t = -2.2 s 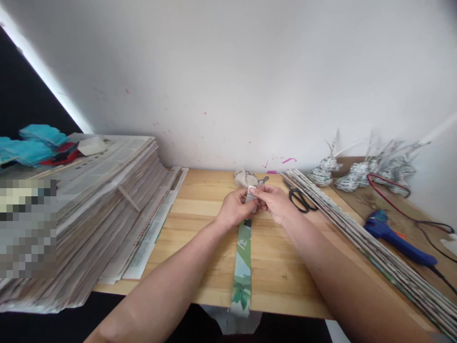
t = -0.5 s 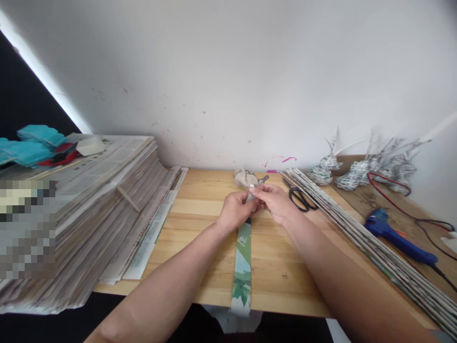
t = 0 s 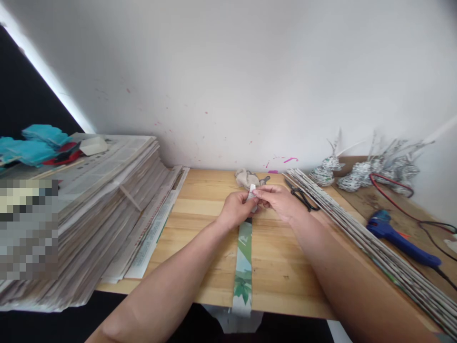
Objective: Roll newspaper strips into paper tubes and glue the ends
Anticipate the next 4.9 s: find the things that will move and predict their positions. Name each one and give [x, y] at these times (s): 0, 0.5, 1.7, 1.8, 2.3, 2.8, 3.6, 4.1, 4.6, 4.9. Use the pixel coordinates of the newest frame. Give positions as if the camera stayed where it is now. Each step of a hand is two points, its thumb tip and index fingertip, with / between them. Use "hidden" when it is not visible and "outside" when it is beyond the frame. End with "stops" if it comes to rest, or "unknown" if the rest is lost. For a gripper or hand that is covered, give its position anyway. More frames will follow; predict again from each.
left hand: [261, 199]/[262, 203] [266, 202]/[263, 203] [266, 201]/[263, 204] [266, 201]/[264, 204] [268, 203]/[266, 208] [269, 204]/[266, 207] [266, 201]/[265, 207] [264, 200]/[264, 205] [270, 203]/[269, 209] [274, 208]/[272, 213]

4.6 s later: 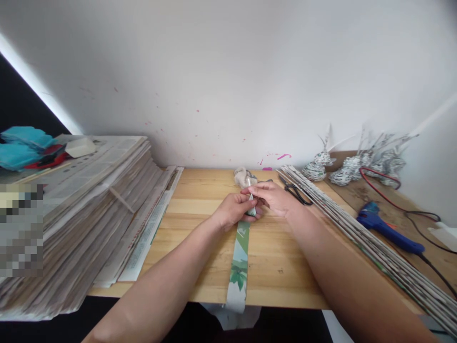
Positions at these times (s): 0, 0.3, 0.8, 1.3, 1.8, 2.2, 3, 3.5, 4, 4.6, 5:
newspaper strip with green print: [241, 245] [242, 244] [243, 243] [244, 242] [244, 241] [245, 240] [245, 238] [245, 236] [244, 235] stops
left hand: [263, 200]/[262, 206] [267, 204]/[265, 209] [266, 205]/[266, 211] [267, 206]/[267, 211] [267, 205]/[267, 209] [266, 206]/[268, 208] [266, 205]/[267, 207] [268, 207]/[267, 211] [267, 207]/[267, 211] [266, 206]/[267, 210] [268, 208]/[269, 214]
right hand: [248, 189]/[242, 192] [248, 188]/[247, 192] [251, 188]/[247, 193] [252, 182]/[254, 189] [250, 185]/[253, 190] [251, 184]/[251, 191] [251, 185]/[252, 191] [251, 187]/[248, 193] [250, 189]/[253, 193] stops

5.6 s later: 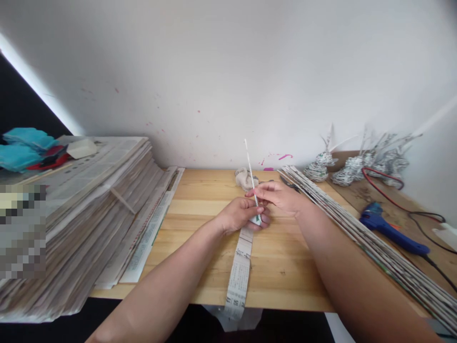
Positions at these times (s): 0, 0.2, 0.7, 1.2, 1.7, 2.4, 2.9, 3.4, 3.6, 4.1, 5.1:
newspaper strip with green print: [247, 232] [248, 231] [249, 231] [251, 229] [251, 229] [258, 235] [257, 238] [256, 230] [255, 225] [257, 222] [256, 222]
left hand: [269, 209]/[269, 214] [270, 210]/[269, 215] [271, 211]/[270, 217] [271, 210]/[272, 216] [272, 212]/[273, 218] [276, 228]/[275, 237] [274, 232]/[275, 240] [272, 220]/[274, 228] [269, 214]/[273, 221] [268, 214]/[273, 217] [267, 212]/[271, 216]
right hand: [252, 190]/[251, 197] [251, 192]/[258, 196] [254, 188]/[256, 194] [254, 196]/[254, 201] [255, 196]/[256, 201] [279, 160]/[277, 170] [287, 156]/[284, 168] [271, 170]/[263, 180] [257, 192]/[250, 197] [255, 190]/[250, 195] [254, 185]/[257, 193]

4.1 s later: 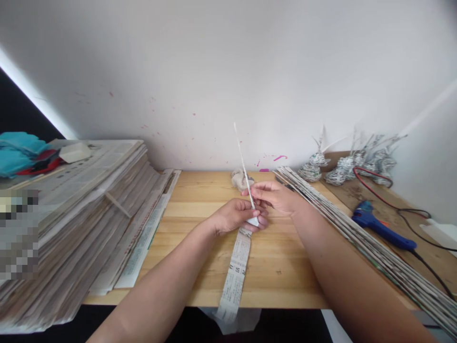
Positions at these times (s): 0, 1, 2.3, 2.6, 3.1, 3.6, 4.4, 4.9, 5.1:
right hand: [250, 191]/[246, 196] [249, 186]/[252, 194] [249, 190]/[255, 194] [249, 191]/[255, 195] [253, 190]/[251, 191] [253, 182]/[258, 192] [242, 198]/[239, 198] [251, 185]/[243, 185] [252, 189]/[242, 193]

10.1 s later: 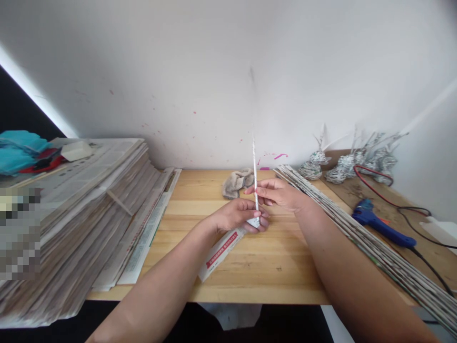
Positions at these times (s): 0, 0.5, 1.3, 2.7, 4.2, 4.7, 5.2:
newspaper strip with green print: [256, 219] [256, 218] [256, 214] [260, 188] [262, 196] [265, 195] [274, 190]
left hand: [265, 214]/[269, 217] [264, 215]/[269, 218] [264, 212]/[267, 217] [250, 204]/[246, 202] [243, 198]/[238, 199] [231, 187]/[225, 188] [221, 177]/[223, 165]
right hand: [254, 191]/[250, 196] [253, 193]/[254, 196] [251, 196]/[250, 197] [251, 193]/[253, 194] [249, 202]/[253, 200] [252, 199]/[257, 197] [253, 190]/[259, 192]

